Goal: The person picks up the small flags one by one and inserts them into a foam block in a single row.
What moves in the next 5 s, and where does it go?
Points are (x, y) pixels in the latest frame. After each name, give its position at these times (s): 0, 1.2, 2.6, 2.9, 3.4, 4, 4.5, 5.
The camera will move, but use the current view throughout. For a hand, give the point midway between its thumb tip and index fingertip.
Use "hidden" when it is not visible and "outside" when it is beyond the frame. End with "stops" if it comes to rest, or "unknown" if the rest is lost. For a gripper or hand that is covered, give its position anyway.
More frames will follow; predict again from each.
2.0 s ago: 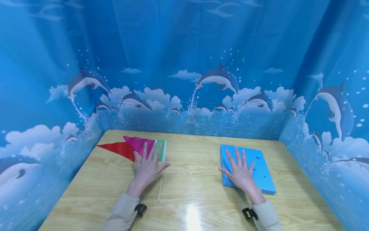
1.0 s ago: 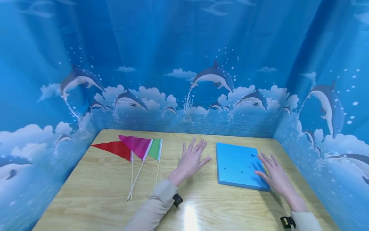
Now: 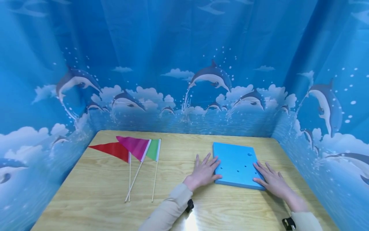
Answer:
blue foam block: (237, 165) (217, 163) (192, 164) stops
green flag on a stick: (154, 150) (154, 150) (154, 150) (154, 150) (154, 150) (156, 150) (158, 147) (168, 126)
right hand: (253, 172) (232, 169) (209, 170) unknown

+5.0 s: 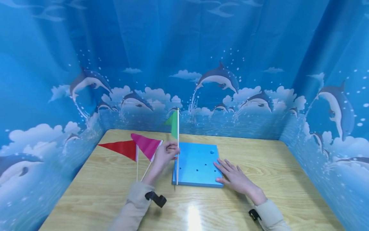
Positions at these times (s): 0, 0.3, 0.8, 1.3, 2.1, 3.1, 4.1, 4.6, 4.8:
green flag on a stick: (175, 126) (186, 116) (208, 120) (215, 124) (218, 128) stops
left hand: (178, 147) (193, 139) (215, 142) (219, 146) (220, 148) (181, 139) (148, 166) (148, 166) (149, 163)

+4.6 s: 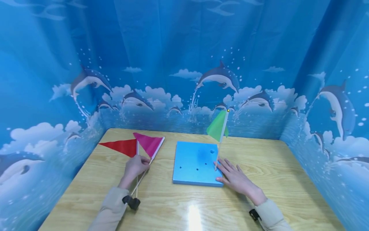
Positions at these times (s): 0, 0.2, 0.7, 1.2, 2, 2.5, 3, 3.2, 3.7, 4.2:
pink flag on a stick: (152, 144) (154, 142) (165, 127) (177, 112) (195, 119) (197, 125) stops
left hand: (148, 165) (150, 162) (162, 146) (181, 136) (199, 141) (201, 147) (201, 147) (199, 146) (178, 143) (151, 147)

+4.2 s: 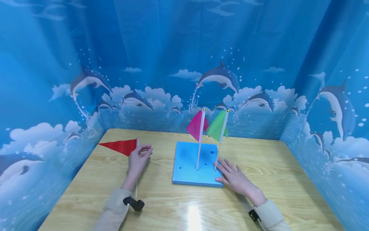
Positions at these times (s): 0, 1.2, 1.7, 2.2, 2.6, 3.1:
red flag on a stick: (126, 147) (131, 147) (137, 142) (151, 122) (161, 114) (174, 118)
left hand: (151, 147) (136, 166) (138, 161) (153, 146) (169, 137) (180, 139)

